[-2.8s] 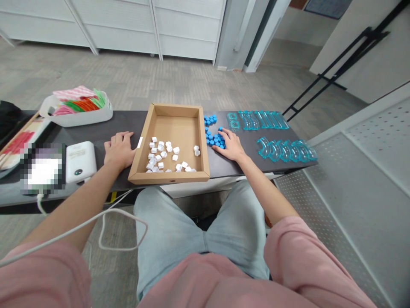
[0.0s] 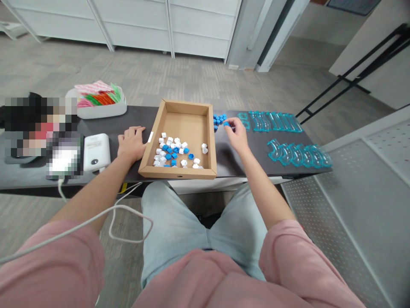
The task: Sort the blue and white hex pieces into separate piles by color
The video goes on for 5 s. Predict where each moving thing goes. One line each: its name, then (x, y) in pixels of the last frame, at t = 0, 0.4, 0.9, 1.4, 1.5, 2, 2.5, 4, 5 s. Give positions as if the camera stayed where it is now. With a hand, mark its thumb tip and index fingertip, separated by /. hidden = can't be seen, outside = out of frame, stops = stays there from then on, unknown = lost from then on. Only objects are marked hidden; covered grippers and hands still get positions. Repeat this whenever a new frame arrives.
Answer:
handful of blue hex pieces: (227, 125) (191, 155) hidden hidden hidden hidden hidden hidden hidden
handful of blue hex pieces: (219, 120) (219, 120) (217, 121) (218, 128) (221, 131) (185, 147) hidden hidden hidden
bunch of curved teal track pieces: (285, 153) (285, 153) (285, 153) (285, 153) (285, 153) (285, 153) (285, 153) (236, 152) (228, 144)
right hand: (223, 126)/(219, 124) (193, 131)/(186, 129) (214, 134)/(212, 113) (215, 130)/(215, 128) (217, 132)/(217, 131) (181, 143)/(179, 141) (239, 139)/(240, 131) (229, 153)/(241, 143) (223, 150)/(232, 135)

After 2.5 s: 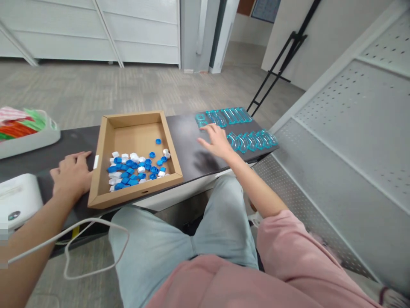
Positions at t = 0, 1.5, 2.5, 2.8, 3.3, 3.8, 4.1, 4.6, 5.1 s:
bunch of curved teal track pieces: (242, 142) (201, 152) (192, 147) (187, 134) (131, 136) (138, 137) stops
bunch of curved teal track pieces: (265, 139) (265, 139) (265, 139) (265, 139) (265, 139) (265, 139) (259, 136) (236, 139) (208, 145)
left hand: (100, 161)/(88, 154) (112, 163)/(90, 152) (103, 161)/(90, 152) (102, 161)/(91, 152) (101, 163)/(94, 151) (100, 161)/(91, 153) (101, 166)/(88, 148) (102, 162)/(89, 151) (102, 158)/(89, 153)
right hand: (198, 140)/(199, 132) (195, 154)/(205, 142) (189, 153)/(194, 137) (182, 140)/(188, 124) (130, 145)/(129, 125) (194, 129)/(196, 117) (245, 136)/(255, 129) (234, 146)/(235, 138) (210, 151)/(206, 145)

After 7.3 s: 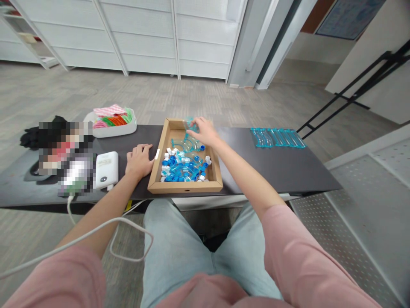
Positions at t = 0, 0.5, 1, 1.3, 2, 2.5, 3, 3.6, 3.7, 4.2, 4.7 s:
short teal track pieces: (191, 125) (188, 138) hidden hidden hidden hidden hidden hidden hidden hidden hidden
bunch of straight teal track pieces: (262, 138) (262, 138) (262, 135) (246, 139) (183, 127) (183, 136) (178, 130) (192, 133) (192, 133) (192, 133) hidden
straight teal track piece: hidden hidden hidden (275, 137) (275, 137) (275, 137) (275, 137) (275, 137) (275, 137) (258, 141) (236, 143)
straight teal track piece: hidden hidden hidden (283, 138) (283, 138) (283, 138) (283, 138) (283, 138) (278, 138) (264, 140) (248, 142)
straight teal track piece: hidden hidden hidden (291, 138) (291, 138) (291, 138) (291, 138) (291, 138) (291, 138) (270, 139) (252, 143)
straight teal track piece: hidden hidden hidden (300, 139) (300, 139) (300, 139) (300, 139) (300, 139) (300, 139) (279, 138) (256, 142)
right hand: (188, 131)/(190, 127) (190, 143)/(191, 136) (251, 143)/(261, 135) (250, 147)/(250, 139) (191, 135)/(183, 130) (191, 144)/(183, 141) (188, 137)/(179, 135) (233, 138)/(232, 131) (264, 139)/(273, 129) (260, 151)/(260, 146) (244, 147)/(239, 148)

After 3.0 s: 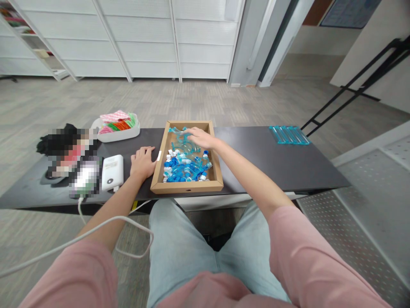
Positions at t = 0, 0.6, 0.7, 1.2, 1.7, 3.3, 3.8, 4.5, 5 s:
bunch of straight teal track pieces: (179, 132) (192, 135) (192, 135) (192, 135) hidden hidden hidden hidden hidden
straight teal track piece: (276, 135) (276, 135) (276, 135) (259, 140) (236, 142) (190, 136) hidden hidden hidden
straight teal track piece: (285, 135) (285, 135) (279, 136) (265, 138) (249, 141) hidden (192, 136) hidden hidden
straight teal track piece: (293, 135) (293, 135) (293, 135) (272, 137) (253, 141) (253, 141) (246, 142) (229, 133) (192, 135)
straight teal track piece: (302, 135) (302, 135) (302, 135) (281, 136) (256, 140) (256, 140) (256, 140) (256, 140) (235, 145)
right hand: (188, 138)/(180, 136) (233, 137)/(232, 131) (266, 137)/(275, 127) (262, 149)/(262, 144) (245, 146)/(239, 147) unknown

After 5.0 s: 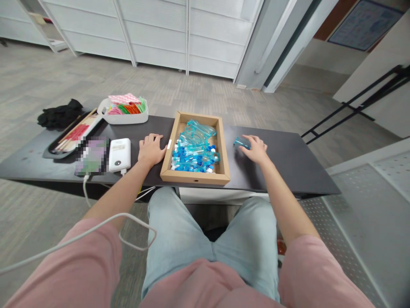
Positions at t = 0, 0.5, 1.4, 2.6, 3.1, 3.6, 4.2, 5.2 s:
straight teal track piece: (242, 144) (231, 120) hidden hidden hidden hidden hidden hidden
smartphone: (92, 157) (92, 157) (92, 157) (93, 154) (86, 239) (194, 219) (190, 205) (188, 201)
left hand: (167, 144)/(162, 136) (167, 144)/(163, 137) (161, 142)/(156, 132) (110, 154)/(91, 160) (95, 248)/(86, 229) (201, 250)/(190, 213) (183, 213)/(182, 194) (182, 204)/(180, 188)
right hand: (239, 146)/(240, 137) (233, 128)/(231, 125) (253, 164)/(252, 158) (255, 164)/(254, 159) (263, 166)/(259, 163) (204, 267)/(195, 221) (185, 235)/(191, 193) (193, 219)/(190, 191)

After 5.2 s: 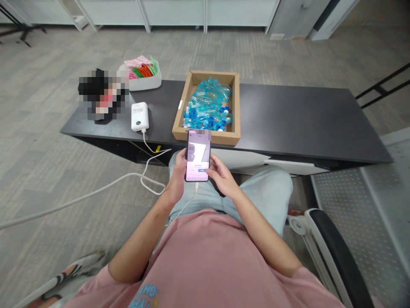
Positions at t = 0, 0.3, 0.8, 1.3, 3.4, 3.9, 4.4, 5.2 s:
smartphone: (198, 156) (199, 155) (201, 158) (201, 159) (199, 161) (150, 159) (102, 157) (118, 115)
left hand: (191, 154)/(191, 145) (188, 154)/(191, 143) (192, 161)/(193, 147) (191, 166)/(195, 149) (208, 179)/(196, 153) unknown
right hand: (202, 170)/(200, 150) (202, 170)/(202, 149) (208, 165)/(211, 141) (210, 165)/(207, 147) (210, 178)/(204, 160) (226, 173)/(212, 173) (257, 154)/(245, 154) (281, 165)/(278, 148)

